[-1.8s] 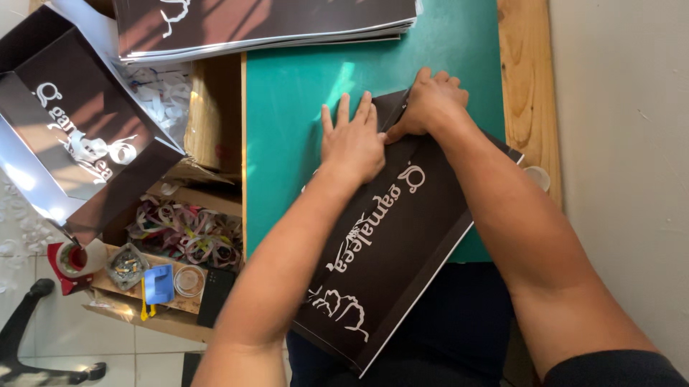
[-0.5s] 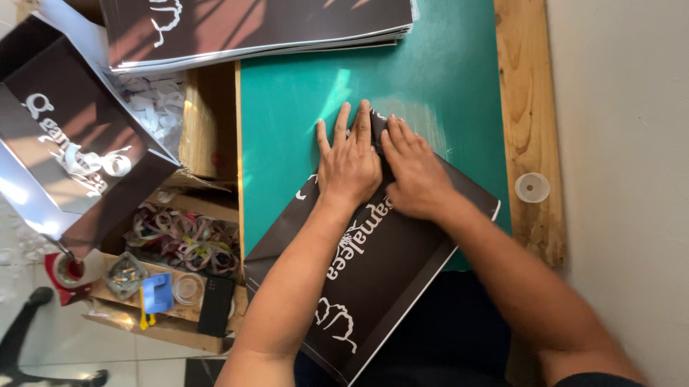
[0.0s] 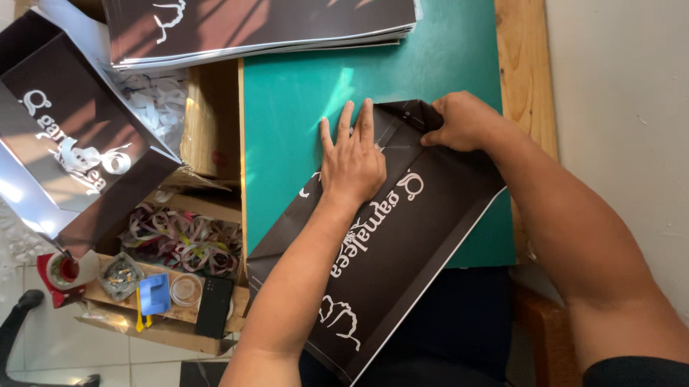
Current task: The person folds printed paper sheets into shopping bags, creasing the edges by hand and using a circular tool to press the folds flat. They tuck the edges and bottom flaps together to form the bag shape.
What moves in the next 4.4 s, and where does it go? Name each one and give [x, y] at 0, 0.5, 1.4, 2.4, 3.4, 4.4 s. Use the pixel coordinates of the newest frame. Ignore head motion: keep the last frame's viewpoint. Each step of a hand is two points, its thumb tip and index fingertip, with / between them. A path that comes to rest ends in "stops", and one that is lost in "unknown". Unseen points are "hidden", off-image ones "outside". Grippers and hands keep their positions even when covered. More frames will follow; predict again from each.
dark brown printed paper bag: [368, 234] [365, 236] [368, 234] [359, 242] [356, 234] [332, 222]
round translucent plastic creasing tool: [533, 185] [533, 185] [533, 185] [533, 185] [533, 185] [465, 226]
left hand: [376, 149]/[364, 100] [375, 149]/[362, 100] [376, 148]/[363, 99] [374, 149]/[363, 101] [388, 140]/[381, 108] [392, 147]/[395, 108]
right hand: [426, 146]/[431, 129] [424, 142]/[422, 120] [427, 139]/[442, 114] [416, 170]/[387, 123] [475, 140]/[455, 127] [474, 234]/[474, 215]

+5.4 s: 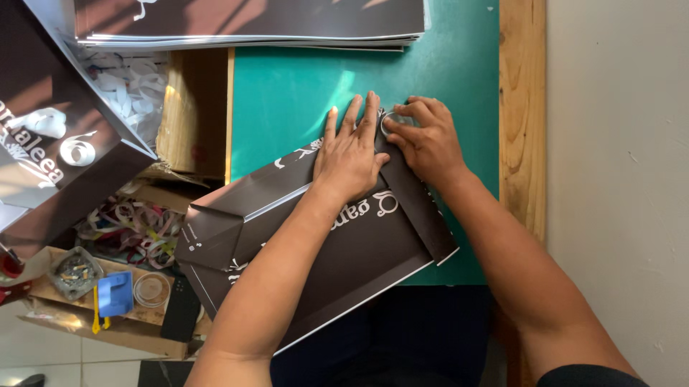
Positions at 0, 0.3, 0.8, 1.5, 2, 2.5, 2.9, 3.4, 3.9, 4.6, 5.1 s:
dark brown printed paper bag: [318, 231] [319, 229] [307, 224] [309, 227] [309, 227] [314, 229] [312, 225] [297, 233] [325, 201] [355, 240] [357, 231]
round translucent plastic creasing tool: [395, 125] [390, 109] [440, 231] [384, 167] [434, 258] [402, 157] [391, 127] [441, 254] [505, 218] [501, 207] [501, 207]
left hand: [387, 158]/[370, 94] [386, 157]/[368, 93] [380, 154]/[363, 94] [373, 146]/[374, 103] [377, 147]/[354, 101] [375, 146]/[358, 103] [375, 147]/[361, 105] [371, 170]/[396, 146] [275, 119]/[261, 101] [375, 172]/[358, 127] [360, 161]/[349, 101]
right hand: [389, 137]/[385, 121] [386, 123]/[382, 107] [435, 245]/[433, 229] [378, 183]/[375, 170] [426, 270]/[423, 258] [399, 169]/[392, 156] [391, 142]/[387, 130] [439, 267]/[437, 254] [514, 228]/[524, 217] [388, 207]/[393, 171] [368, 184]/[380, 133]

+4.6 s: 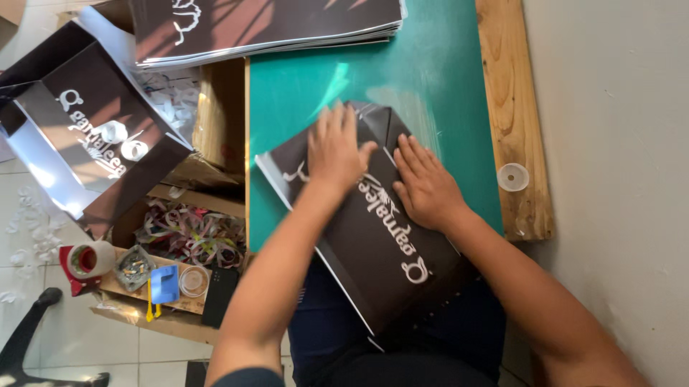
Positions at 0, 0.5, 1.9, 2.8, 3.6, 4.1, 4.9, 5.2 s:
dark brown printed paper bag: [368, 215] [370, 208] [383, 207] [382, 209] [339, 190] [320, 145] [312, 143] [311, 142]
round translucent plastic creasing tool: [512, 177] [512, 177] [512, 177] [512, 177] [512, 177] [516, 168] [406, 129] [405, 96]
left hand: [380, 148]/[359, 108] [367, 143]/[351, 89] [356, 154]/[372, 109] [384, 169]/[378, 117] [400, 144]/[382, 127] [397, 169]/[394, 143] [386, 163]/[382, 128] [387, 162]/[383, 128]
right hand: [397, 181]/[399, 148] [376, 162]/[382, 113] [380, 157]/[396, 97] [384, 154]/[384, 109] [401, 177]/[423, 137] [504, 177]/[512, 157] [401, 141]/[394, 124] [399, 107]/[394, 91]

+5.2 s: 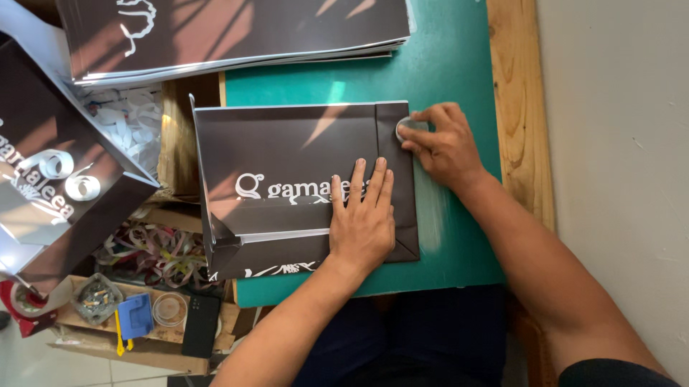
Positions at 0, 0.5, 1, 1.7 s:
round translucent plastic creasing tool: [410, 130] [413, 128] [420, 254] [391, 188]
left hand: [391, 209]/[388, 171] [393, 210]/[389, 172] [387, 209]/[384, 170] [386, 211]/[370, 167]
right hand: [405, 144]/[399, 129] [407, 141]/[402, 126] [417, 263]/[411, 246] [389, 199]/[380, 186]

